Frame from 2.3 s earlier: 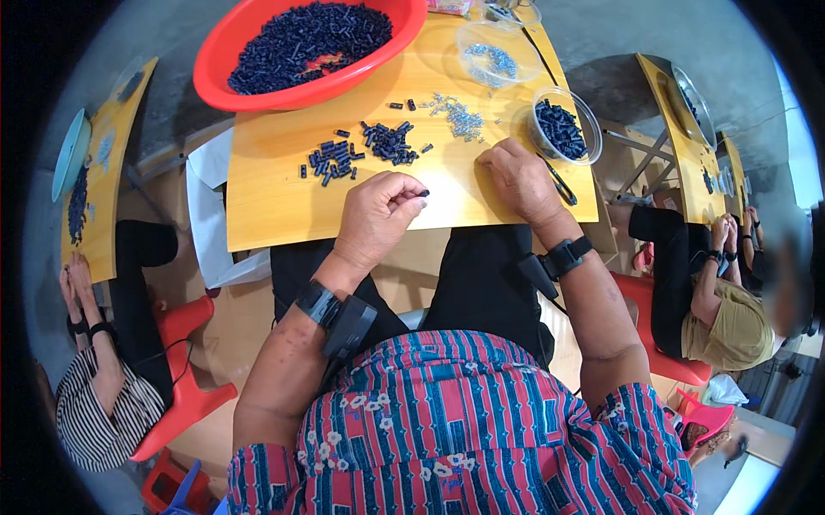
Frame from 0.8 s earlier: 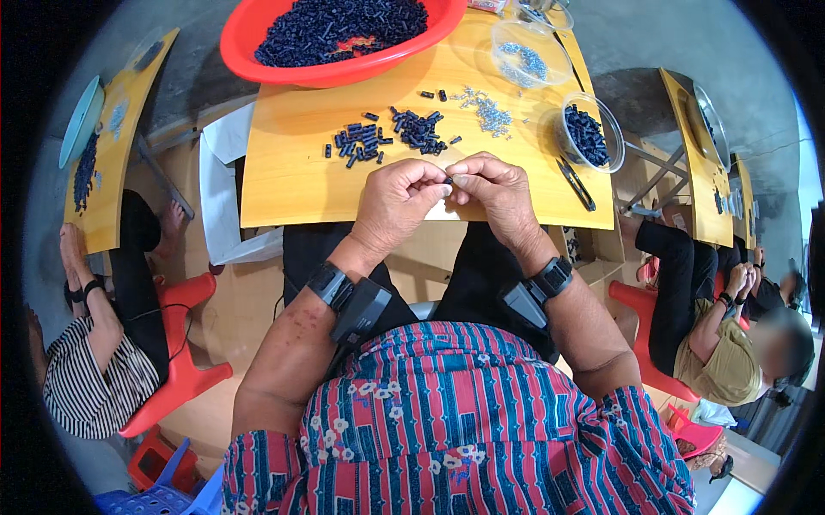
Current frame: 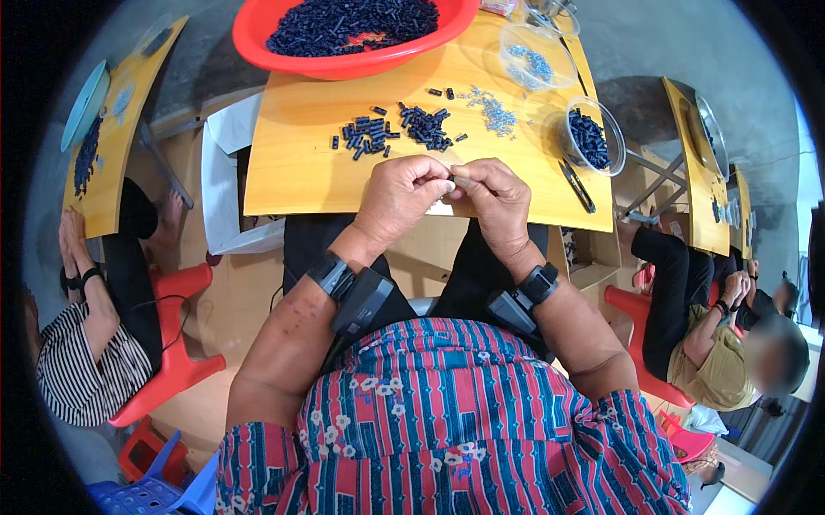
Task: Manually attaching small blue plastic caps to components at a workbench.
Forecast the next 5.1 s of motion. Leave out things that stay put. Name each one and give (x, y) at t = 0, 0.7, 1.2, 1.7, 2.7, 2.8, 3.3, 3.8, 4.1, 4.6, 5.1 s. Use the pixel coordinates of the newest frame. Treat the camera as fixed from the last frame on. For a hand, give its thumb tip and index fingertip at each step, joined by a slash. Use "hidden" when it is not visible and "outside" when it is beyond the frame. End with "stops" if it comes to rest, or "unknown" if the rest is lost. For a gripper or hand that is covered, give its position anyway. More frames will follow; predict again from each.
small dark blue plastic cap: (462, 136) (462, 136) (461, 140) (466, 163) (472, 168) (470, 170) (461, 178) stops
right hand: (457, 181)/(451, 174) (456, 186)/(453, 175) (476, 145)/(463, 129) (471, 168)/(475, 162) (477, 169)/(476, 161) (474, 173)/(473, 162) (467, 176)/(469, 162) (466, 177)/(469, 165) (467, 177)/(471, 168) (469, 180)/(472, 177) (474, 181)/(468, 178)

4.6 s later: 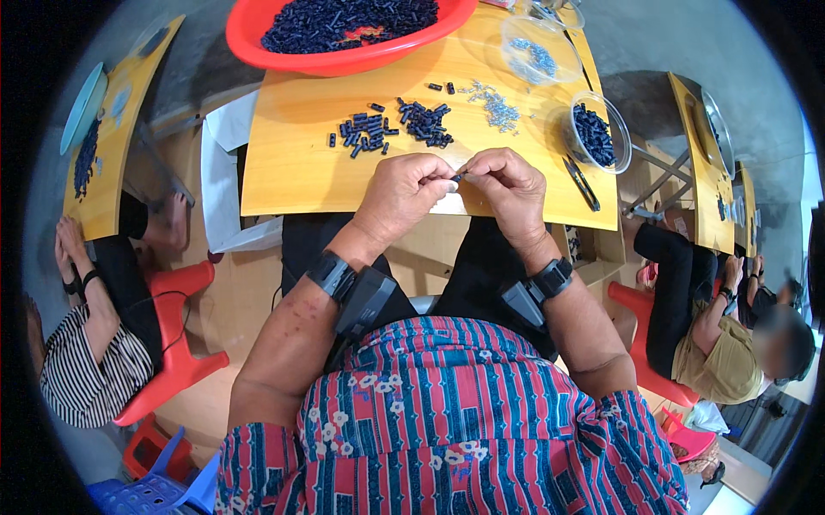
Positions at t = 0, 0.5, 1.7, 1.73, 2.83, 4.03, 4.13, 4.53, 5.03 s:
dark blue plastic tube component: (455, 179) (454, 175) (457, 172) (457, 172) (458, 173) (439, 154) (438, 155) (420, 165) (421, 161)
left hand: (448, 185)/(446, 179) (447, 183)/(447, 177) (451, 179)/(450, 173) (451, 180)/(450, 174) (454, 181)/(451, 174) (436, 162)/(436, 157) (433, 164)/(435, 160) (413, 171)/(415, 166) (413, 168)/(415, 164)
right hand: (470, 176)/(473, 174) (476, 177)/(469, 175) (467, 163)/(467, 150) (466, 164)/(465, 151) (468, 157)/(462, 158) (445, 213)/(444, 206) (446, 211)/(446, 205) (447, 208)/(448, 205) (447, 204)/(446, 199)

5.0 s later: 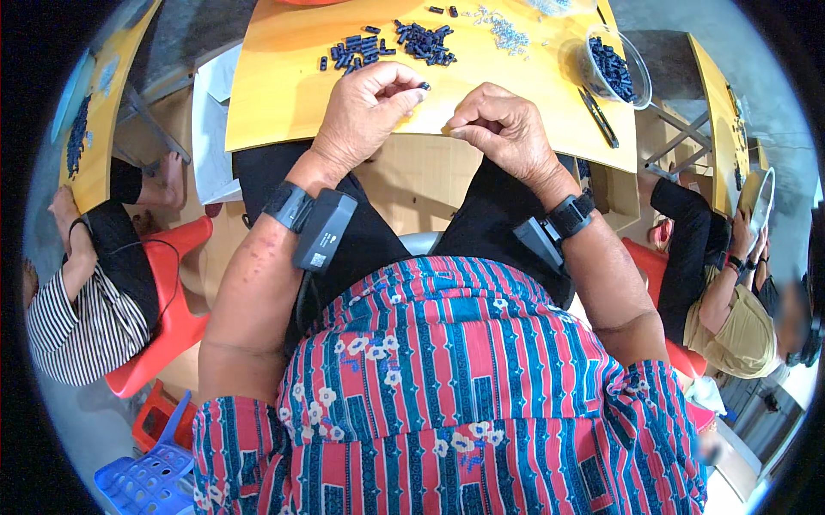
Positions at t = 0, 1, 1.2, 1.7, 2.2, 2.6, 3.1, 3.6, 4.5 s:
dark blue plastic tube component: (424, 86) (434, 85) (427, 82) (429, 108) (373, 237) (383, 276) (390, 305) hidden hidden
left hand: (416, 94)/(418, 90) (425, 92)/(426, 86) (421, 90)/(420, 84) (414, 121)/(417, 113) (359, 248)/(358, 232) (365, 279)/(355, 264) (381, 313)/(375, 290) (386, 325)/(390, 303) (257, 257)/(258, 244)
right hand: (454, 132)/(453, 127) (456, 118)/(459, 116) (451, 123)/(455, 120) (464, 207)/(457, 201) (496, 223)/(489, 222) (509, 229)/(503, 227) (487, 225)/(481, 222) (424, 157)/(418, 153) (482, 209)/(478, 205)

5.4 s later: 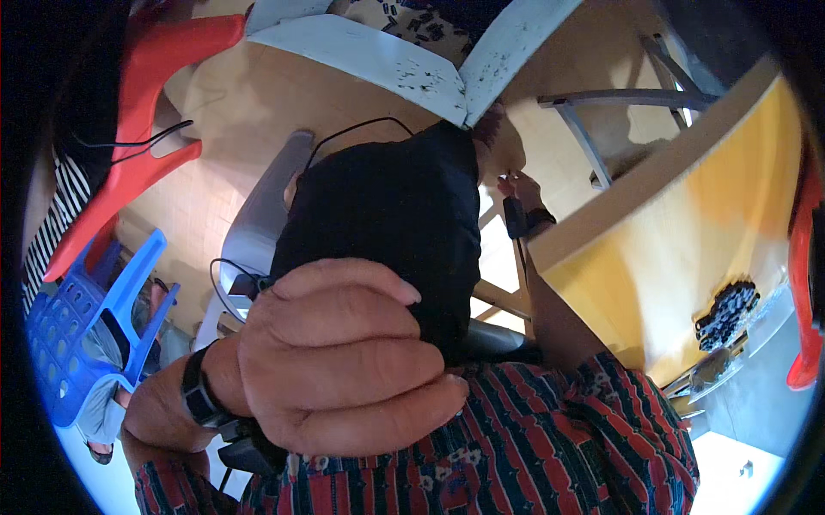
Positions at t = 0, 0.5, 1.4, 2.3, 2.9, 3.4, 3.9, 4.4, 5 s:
left hand: (427, 403)/(446, 397) (412, 399)/(433, 395) (413, 392)/(440, 377) (410, 385)/(446, 365) (412, 378)/(439, 361) (418, 359)/(442, 343) (444, 392)/(469, 375) (409, 418)/(431, 410) (356, 416)/(383, 410)
right hand: (516, 172)/(516, 165) (500, 171)/(499, 163) (496, 138)/(497, 128) (485, 150)/(489, 138) (486, 145)/(493, 132) (486, 135)/(495, 124) (481, 156)/(491, 133) (487, 148)/(496, 129) (496, 127)/(499, 128)

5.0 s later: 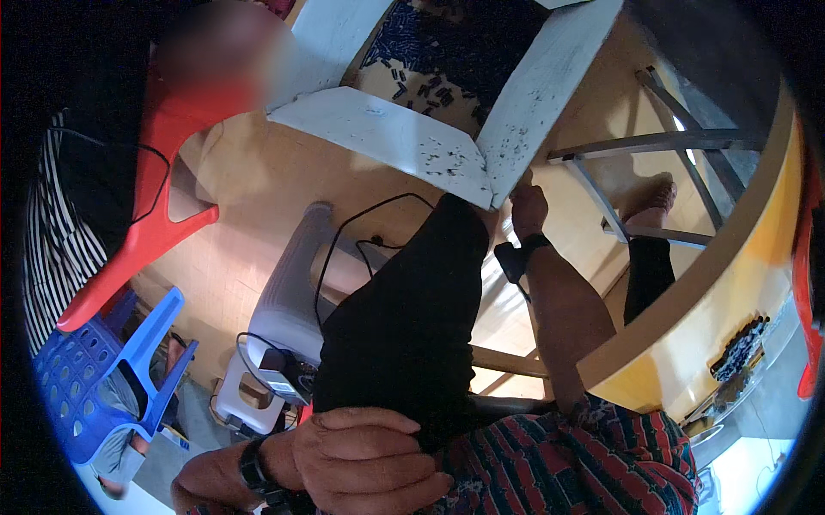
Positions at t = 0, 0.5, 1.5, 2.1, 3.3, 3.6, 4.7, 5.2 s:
dark blue plastic tube component: hidden hidden hidden (455, 368) (644, 372) (656, 345) (668, 318) (666, 321)
left hand: (411, 490)/(436, 483) (417, 483)/(433, 472) (418, 444)/(434, 432) (444, 364)/(454, 372) (634, 373)/(643, 371) (648, 347)/(656, 343) (660, 319)/(666, 314) (659, 326)/(662, 318)
right hand: (509, 189)/(512, 190) (667, 186)/(655, 181) (545, 201)/(539, 200) (517, 278)/(510, 279) (577, 342)/(571, 339) (635, 340)/(635, 329) (669, 312)/(676, 294) (674, 317)/(673, 307)

